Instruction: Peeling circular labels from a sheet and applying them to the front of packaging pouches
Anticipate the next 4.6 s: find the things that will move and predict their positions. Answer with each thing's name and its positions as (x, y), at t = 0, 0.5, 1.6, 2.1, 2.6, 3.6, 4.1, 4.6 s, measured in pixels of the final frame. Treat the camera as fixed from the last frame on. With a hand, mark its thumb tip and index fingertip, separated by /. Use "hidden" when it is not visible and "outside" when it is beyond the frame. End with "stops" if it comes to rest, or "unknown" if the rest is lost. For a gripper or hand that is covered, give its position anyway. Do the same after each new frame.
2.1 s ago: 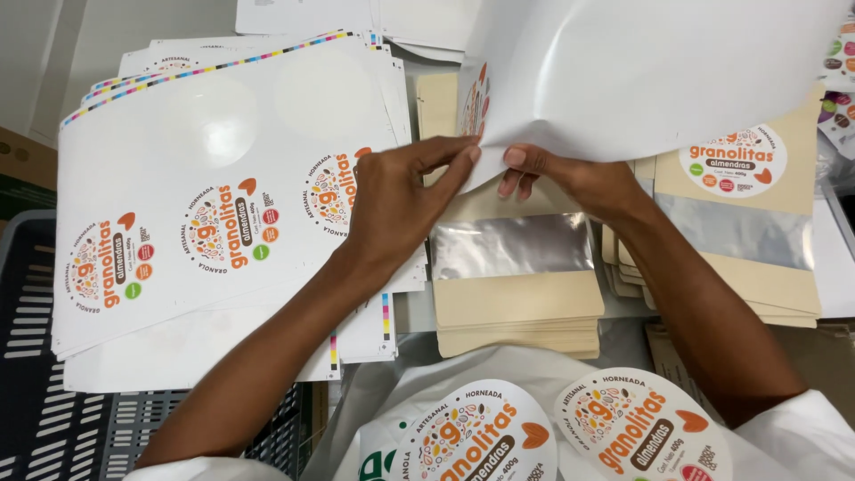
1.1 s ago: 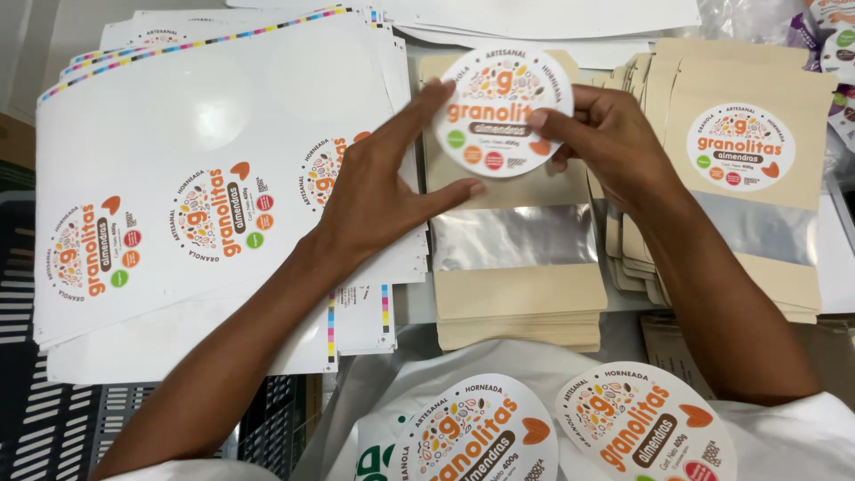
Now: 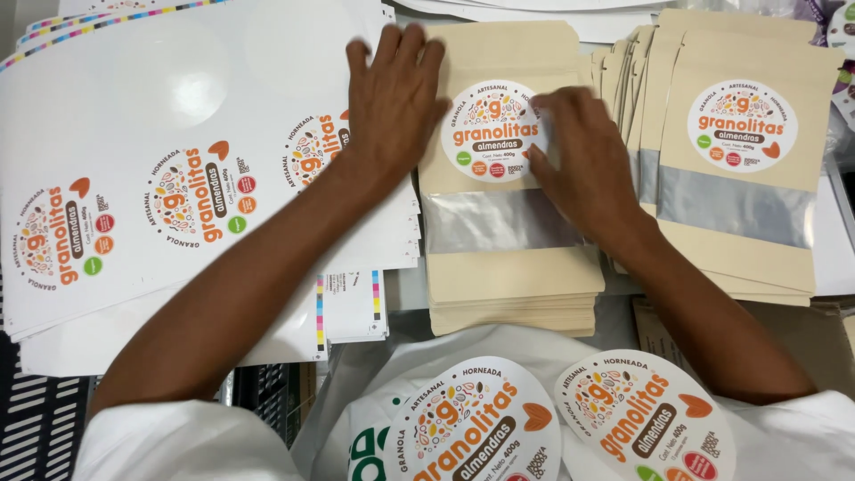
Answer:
round granolitas label: (496, 131) (491, 133) (730, 120) (730, 120) (730, 120) (730, 120) (730, 120) hidden
round granolitas label: (478, 422) (478, 422) (479, 430) (416, 250) (518, 111) (500, 121) (495, 127) (703, 53)
kraft pouch with window: (505, 163) (503, 162) (738, 151) (738, 151) (738, 151) (738, 151) (738, 151) hidden
kraft pouch with window: hidden hidden (502, 159) (502, 159) (502, 159) (511, 157) (506, 158) (697, 107)
left hand: (442, 106)/(433, 54) (449, 89)/(431, 62) (496, 371)/(493, 375) (419, 178)/(424, 158) (469, 134)/(446, 147) (443, 79)/(428, 55) (439, 90)/(430, 40) (564, 195)/(567, 150)
right hand: (534, 156)/(537, 106) (499, 184)/(510, 119) (553, 292)/(528, 307) (519, 271)/(514, 311) (538, 122)/(553, 132) (445, 183)/(444, 116) (441, 215)/(436, 147) (769, 107)/(778, 96)

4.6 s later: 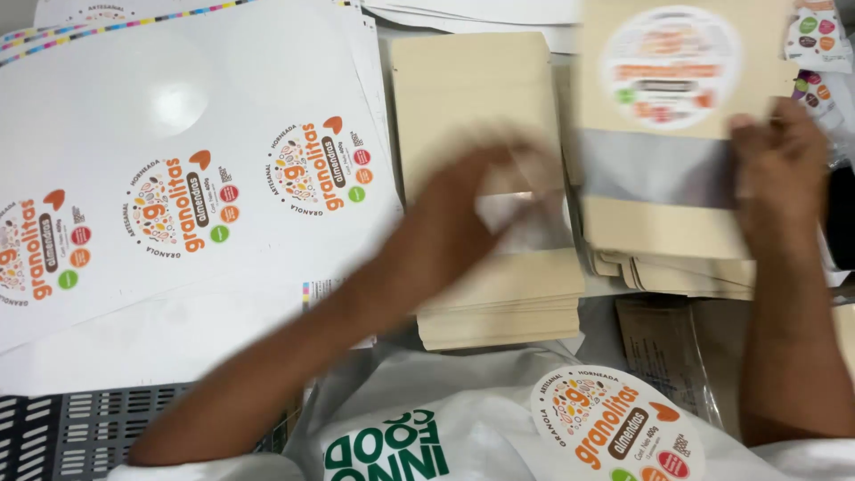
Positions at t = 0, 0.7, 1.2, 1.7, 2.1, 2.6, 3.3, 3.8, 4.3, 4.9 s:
white label backing sheet: (180, 154) (180, 154) (180, 154) (180, 154) (180, 154) (180, 154) (180, 154) (173, 161) (175, 175) (219, 182)
round granolitas label: (671, 69) (708, 124) (708, 124) (708, 124) (708, 124) (708, 124) (708, 124) hidden hidden hidden
round granolitas label: (617, 428) (528, 246) (506, 118) (486, 139) (482, 144) (476, 148) (527, 125) (712, 138) stops
round granolitas label: (321, 164) (321, 164) (321, 164) (321, 164) (321, 164) (321, 164) (321, 164) (321, 164) (303, 177) (354, 199)
round granolitas label: (182, 203) (182, 203) (182, 203) (182, 203) (182, 203) (182, 203) (182, 203) (182, 203) (149, 207) (219, 234)
round granolitas label: (40, 249) (40, 249) (40, 249) (40, 249) (40, 249) (40, 249) (40, 249) (40, 249) (31, 253) (73, 266)
kraft pouch with window: (668, 120) (710, 155) (710, 155) (710, 155) (710, 155) (710, 155) (710, 155) hidden hidden hidden
kraft pouch with window: (484, 167) (484, 167) (484, 167) (484, 167) (484, 167) (489, 175) (530, 155) (708, 169) stops
left hand: (545, 205)/(546, 162) (523, 188)/(521, 154) (471, 144)/(434, 149) (445, 151)/(423, 156) (440, 132)/(421, 104) (439, 98)/(426, 66) (461, 23)/(449, 5) (316, 21)/outside (371, 122)/(333, 32) (443, 253)/(436, 237)
right hand: (734, 120)/(742, 110) (628, 331)/(609, 337) (529, 139)/(538, 144) (514, 162)/(535, 172) (508, 157)/(542, 125) (479, 216)/(482, 149) (602, 161)/(619, 159) (685, 142)/(703, 118) (429, 185)/(427, 181) (431, 200)/(417, 227)

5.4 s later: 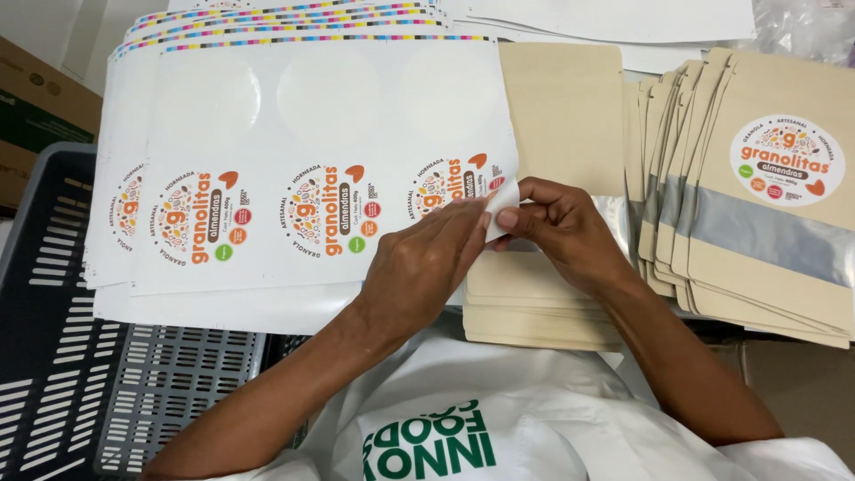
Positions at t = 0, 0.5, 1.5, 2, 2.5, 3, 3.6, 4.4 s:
white label backing sheet: (327, 163) (288, 153) (423, 143) (453, 127) (490, 129) (531, 67) outside (630, 38)
round granolitas label: (454, 190) (419, 151) (657, 430) stops
round granolitas label: (330, 210) (292, 192) (428, 179) (385, 122) (477, 414) stops
round granolitas label: (200, 218) (173, 212) (310, 222) (370, 224) (417, 191) (471, 87) (396, 20) (598, 108)
left hand: (491, 226)/(489, 204) (384, 160)/(387, 171) (471, 202)/(467, 183) (331, 160)/(350, 170) (448, 230)/(427, 195) (452, 98)/(459, 117) (369, 22)/(379, 14) (514, 173)/(492, 133)
right hand: (500, 214)/(493, 213) (466, 194)/(472, 206) (488, 195)/(472, 206) (572, 195)/(569, 213) (510, 208)/(501, 203) (533, 122)/(530, 144) outside/(550, 28) (630, 106)/(633, 119)

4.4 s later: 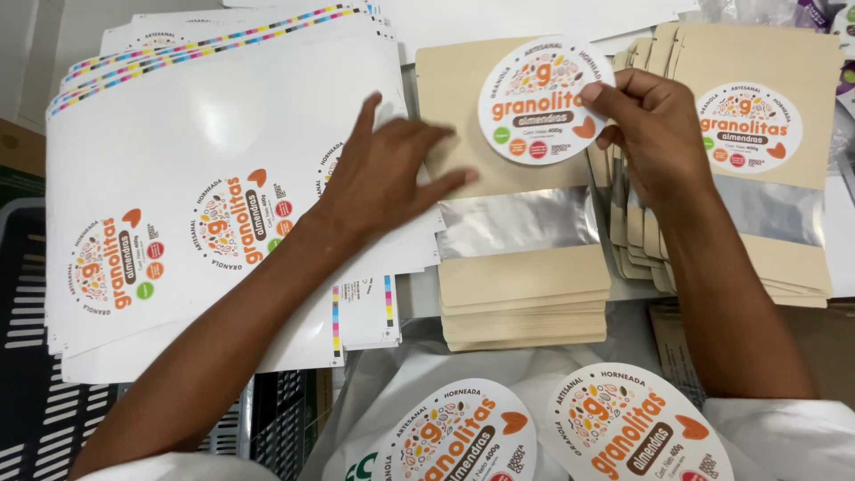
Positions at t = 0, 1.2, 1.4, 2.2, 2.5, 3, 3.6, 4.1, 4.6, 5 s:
round granolitas label: (457, 434) (457, 434) (457, 434) (457, 434) (460, 436) (355, 260) (517, 114) (504, 126) (501, 134) (498, 137)
round granolitas label: (545, 100) (497, 144) (498, 138) (588, 97) (713, 107) stops
kraft pouch with window: (514, 174) (514, 174) (508, 168) (577, 144) (709, 137) stops
left hand: (475, 174)/(450, 135) (458, 102)/(446, 65) (459, 96)/(440, 75) unknown
right hand: (583, 92)/(587, 104) (524, 154)/(519, 113) (481, 232)/(465, 179) (677, 160)/(687, 158) (711, 175)/(709, 167) (528, 325)/(503, 385) (548, 132)/(545, 128) (532, 143)/(561, 153) (473, 170)/(478, 114) (466, 170)/(482, 110)

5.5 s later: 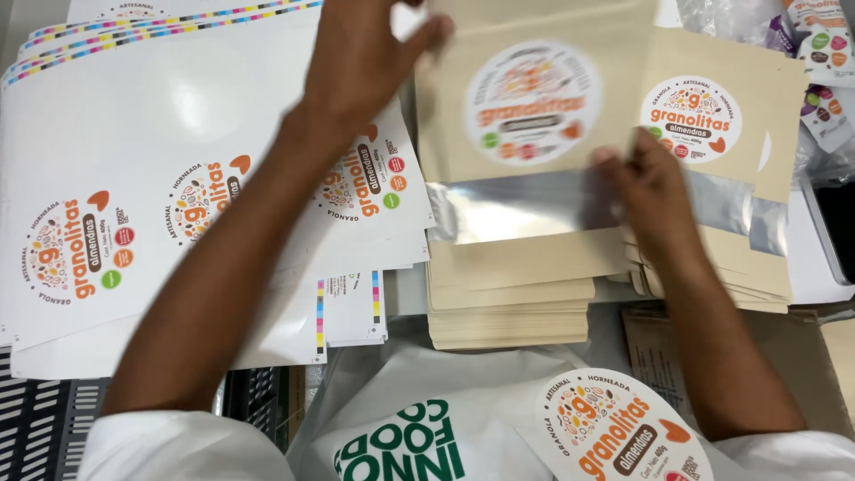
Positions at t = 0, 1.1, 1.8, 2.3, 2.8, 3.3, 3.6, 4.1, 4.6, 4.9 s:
white label backing sheet: (214, 167) (214, 167) (214, 167) (214, 167) (214, 167) (214, 167) (206, 169) (274, 166) (306, 158) (356, 127)
round granolitas label: (621, 428) (498, 210) (497, 119) (489, 132) (486, 133) (524, 106) (704, 112) (702, 135) stops
round granolitas label: (532, 103) (698, 132) (698, 132) (698, 132) (698, 132) (698, 132) hidden hidden hidden hidden
round granolitas label: (361, 176) (361, 176) (361, 176) (361, 176) (361, 176) (361, 176) (344, 171) (435, 148) (443, 148) (419, 94)
round granolitas label: (210, 202) (210, 202) (210, 202) (210, 202) (210, 202) (210, 202) (214, 205) (279, 207) (303, 206) (401, 221)
round granolitas label: (80, 246) (80, 246) (80, 246) (80, 246) (80, 246) (80, 246) (75, 248) (145, 255) (173, 242) (244, 261)
kraft pouch with window: (532, 140) (701, 164) (701, 164) (701, 164) (701, 164) (701, 164) hidden hidden hidden hidden
kraft pouch with window: hidden (502, 170) (502, 170) (502, 170) (503, 167) (529, 134) (709, 145) (714, 167) stops
left hand: (458, 37)/(422, 16) (542, 160)/(565, 128) (454, 127)/(435, 130) (449, 102)/(425, 57) (448, 98)/(429, 53) (455, 27)/(449, 8) (457, 151)/(413, 172) (502, 130)/(482, 111) (455, 167)/(456, 164) (449, 194)/(447, 181)
right hand: (603, 152)/(607, 150) (541, 209)/(551, 196) (523, 140)/(550, 152) (505, 150)/(527, 112) (473, 171)/(499, 110) (604, 162)/(613, 164) (780, 151)/(791, 141) (476, 184)/(465, 182) (502, 185)/(491, 182) (553, 166)/(531, 168)

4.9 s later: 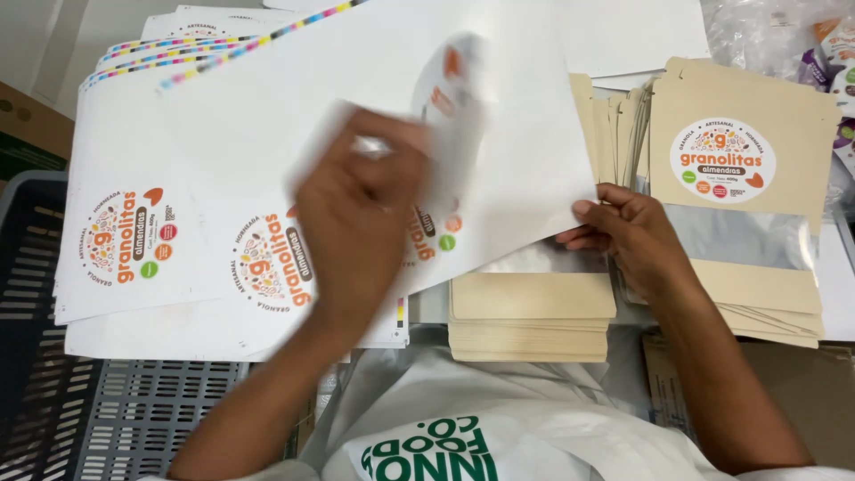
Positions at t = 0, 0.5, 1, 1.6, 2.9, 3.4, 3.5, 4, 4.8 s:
white label backing sheet: (387, 140) (408, 153) (448, 144) (473, 147) outside (559, 18) stops
round granolitas label: (450, 114) (632, 442) stops
round granolitas label: (425, 230) (436, 197) (448, 182) (463, 438) stops
round granolitas label: (277, 259) (314, 242) (320, 240) (407, 213) (274, 39) (456, 86) (482, 105) (537, 130) (520, 161)
left hand: (473, 206)/(471, 194) (467, 241)/(451, 203) (450, 207)/(456, 200) (363, 332)/(432, 309) (224, 35)/(242, 45) (403, 133)/(389, 89) (430, 161)/(420, 93) (485, 147)/(469, 149) (476, 159)/(458, 139)
right hand: (575, 185)/(553, 186) (518, 212)/(509, 217) (499, 223)/(489, 218) (589, 202)/(577, 203) outside (537, 33)/(511, 75) (518, 103)/(512, 106) (561, 155)/(570, 136) (555, 180)/(574, 125)

